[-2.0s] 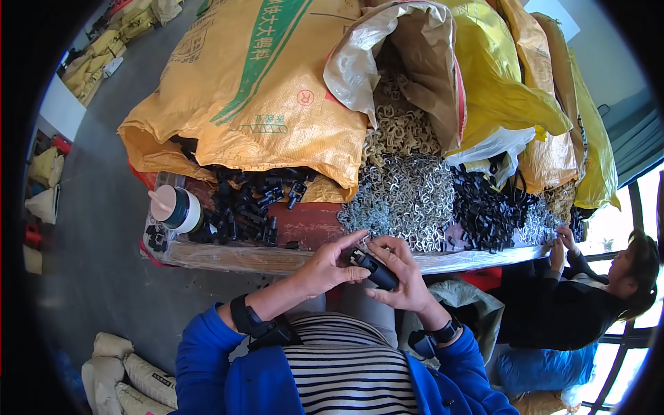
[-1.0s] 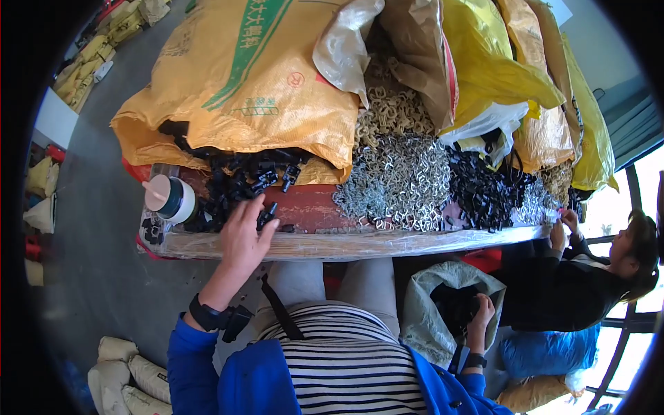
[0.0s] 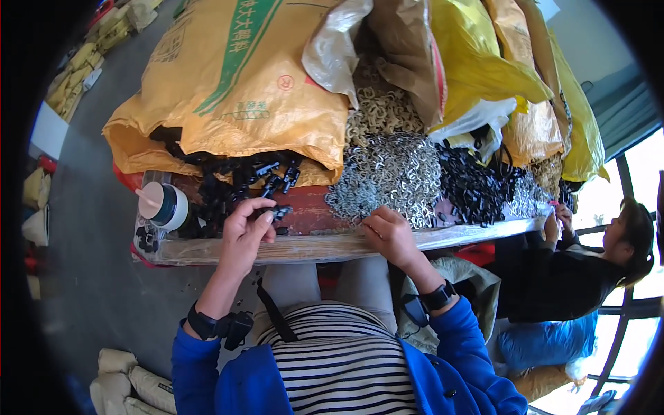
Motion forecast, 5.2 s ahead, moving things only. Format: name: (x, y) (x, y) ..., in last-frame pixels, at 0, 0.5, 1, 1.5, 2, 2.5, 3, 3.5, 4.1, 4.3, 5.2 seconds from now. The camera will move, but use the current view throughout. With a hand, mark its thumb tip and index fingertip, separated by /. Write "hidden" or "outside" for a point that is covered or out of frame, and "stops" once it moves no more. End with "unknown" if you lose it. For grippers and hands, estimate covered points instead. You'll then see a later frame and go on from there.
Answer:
black plastic cylindrical core: (276, 214) (300, 218) (321, 230) (336, 217) (333, 212) (323, 204) (323, 203) (329, 209) (338, 208) (336, 212) (334, 207)
left hand: (271, 217)/(271, 207) (287, 213)/(301, 209) (308, 225)/(319, 227) (351, 224)/(352, 220) (350, 217)/(347, 215) (339, 206)/(335, 207) (337, 203)/(332, 205) (344, 210)/(341, 209) (355, 211)/(352, 216) (354, 212)/(349, 217) (348, 206)/(346, 211)
right hand: (369, 227)/(369, 223) (359, 221)/(362, 223) (370, 206)/(371, 205) (366, 218)/(361, 221) (354, 215)/(351, 219) (348, 207)/(345, 212) (346, 208)/(351, 208) (353, 212)/(349, 221) (360, 206)/(353, 216) (362, 206)/(356, 216) (357, 210)/(357, 210)

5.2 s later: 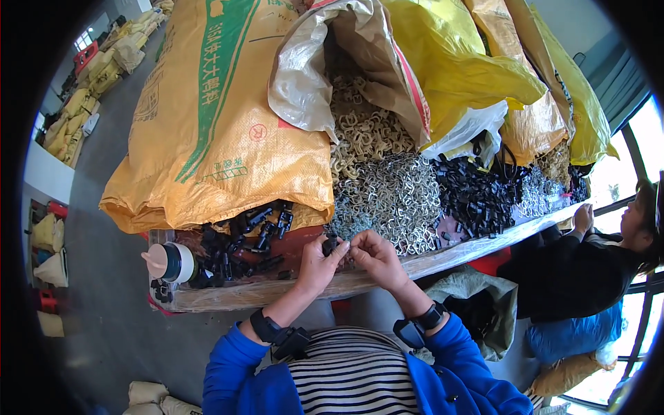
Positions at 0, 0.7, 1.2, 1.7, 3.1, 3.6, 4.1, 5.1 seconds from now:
black plastic cylindrical core: (330, 246) (332, 251) (341, 237) (350, 254) (359, 260) (356, 254) stops
silver metal clip: hidden (351, 254) (358, 253) (355, 264) (366, 256) hidden hidden hidden
left hand: (345, 243)/(343, 248) (344, 246)/(340, 248) (342, 237)/(348, 232) (341, 255)/(352, 251) (346, 261)/(358, 258) (345, 254)/(356, 252) (345, 259)/(354, 253) (341, 258)/(354, 256)
right hand: (353, 247)/(353, 247) (359, 252)/(361, 251) (366, 247)/(366, 248) (362, 269)/(359, 265) (365, 267)/(370, 244) (360, 272)/(367, 253) (360, 275)/(364, 259) (355, 279)/(358, 265)

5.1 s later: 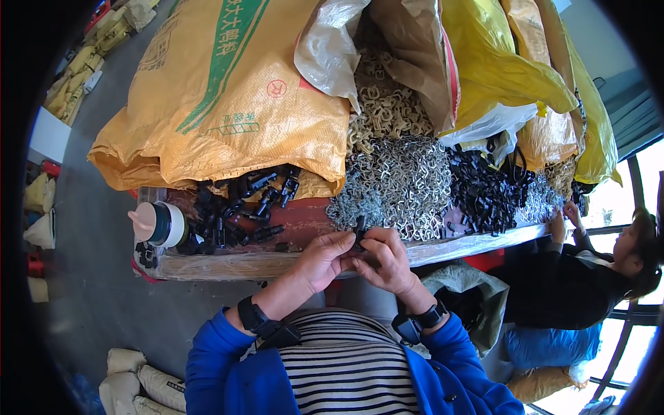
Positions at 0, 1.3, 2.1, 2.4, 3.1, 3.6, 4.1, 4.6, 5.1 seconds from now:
black plastic cylindrical core: (359, 236) (364, 239) (360, 247) (363, 248) (362, 250) (360, 238) (360, 237) (370, 238) (367, 241)
silver metal clip: hidden hidden hidden hidden hidden hidden (409, 224) (378, 243) (375, 246)
left hand: (346, 235)/(359, 234) (354, 243)/(365, 239) (347, 249)/(360, 247) (349, 250)/(362, 249) (349, 250)/(362, 251) (349, 242)/(359, 243) (351, 242)/(361, 238) (358, 241)/(373, 238) (353, 245)/(368, 243)
right hand: (358, 259)/(364, 244) (362, 256)/(370, 245) (363, 275)/(366, 261) (365, 274)/(366, 260) (384, 255)/(390, 237) (413, 215)/(417, 218) (416, 212)/(407, 214) (382, 232)/(375, 246) (383, 245)/(378, 246)

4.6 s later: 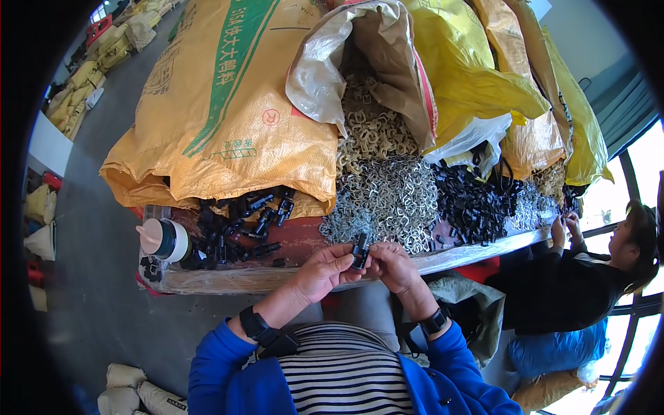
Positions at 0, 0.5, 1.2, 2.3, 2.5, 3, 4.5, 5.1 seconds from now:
beige plastic clip: hidden hidden hidden hidden hidden hidden (412, 197) (397, 226)
left hand: (349, 255)/(363, 252) (344, 259)/(359, 257) (349, 261)/(358, 254) (346, 262)/(354, 261) (344, 260)/(353, 259) (343, 263)/(353, 259) (336, 254)/(348, 253) (343, 254)/(353, 254)
right hand: (373, 247)/(367, 260) (373, 259)/(369, 260) (372, 258)/(370, 262) (356, 266)/(364, 250) (354, 266)/(360, 248) (353, 273)/(361, 251) (409, 195)/(413, 197) (405, 219)/(400, 227)

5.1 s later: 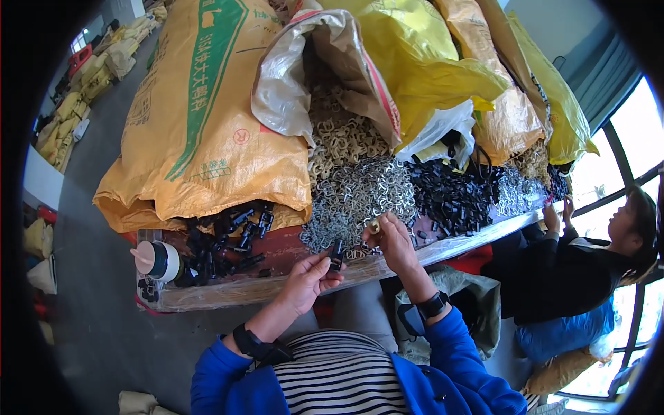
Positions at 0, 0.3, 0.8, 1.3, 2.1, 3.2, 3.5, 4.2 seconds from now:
beige plastic clip: (375, 226) (350, 244) (343, 272) (343, 271) (337, 268) (340, 262) (341, 267) (340, 268)
small black plastic button: hidden hidden hidden hidden hidden (360, 254) (347, 265) (342, 267)
left hand: (325, 259)/(335, 258) (327, 254)/(337, 249) (330, 270)/(340, 268) (335, 267)/(343, 267) (328, 265)/(336, 264) (334, 262)/(340, 256) (335, 268)/(341, 259) (333, 263)/(342, 265)
right hand: (381, 218)/(377, 227) (359, 237)/(355, 243) (348, 266)/(350, 265) (377, 252)/(384, 243) (435, 212)/(438, 212) (367, 250)/(359, 247) (351, 267)/(347, 257) (359, 267)/(358, 251)

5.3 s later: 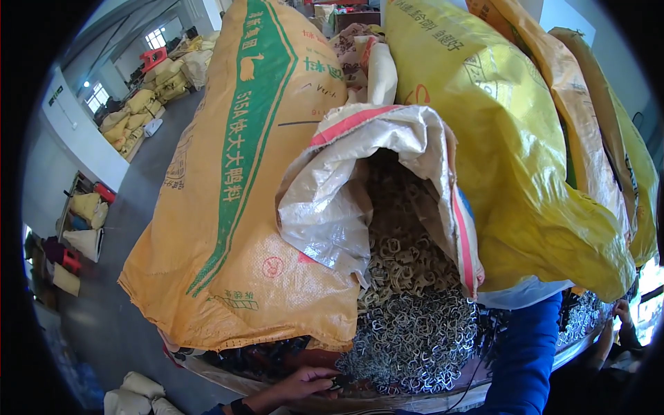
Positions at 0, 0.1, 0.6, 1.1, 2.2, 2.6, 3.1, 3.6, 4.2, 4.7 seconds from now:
black plastic cylindrical core: (341, 383) (339, 380) (342, 376) (331, 377) (320, 365) (312, 371) (302, 371) (320, 359) (292, 375) (346, 383)
beige plastic clip: hidden hidden hidden (327, 380) (318, 369) (310, 375) (302, 376) hidden hidden hidden
black plastic handle shell: hidden hidden hidden hidden hidden hidden hidden hidden (509, 297) (437, 387)
left hand: (330, 384)/(342, 377) (330, 383)/(342, 377) (332, 379)/(345, 373) (322, 377)/(335, 370) (310, 363)/(320, 363) (301, 369)/(311, 369) (294, 371)/(303, 370) (317, 367)/(322, 358) (287, 380)/(295, 374) (333, 383)/(344, 376)
right hand: (456, 185)/(455, 174) (460, 181)/(459, 169) (495, 178)/(486, 164) (558, 234)/(548, 219) (517, 258)/(528, 248) (518, 306)/(526, 298) (500, 303)/(517, 291) (501, 295)/(521, 279) (503, 305)/(521, 290) (436, 401)/(448, 383)

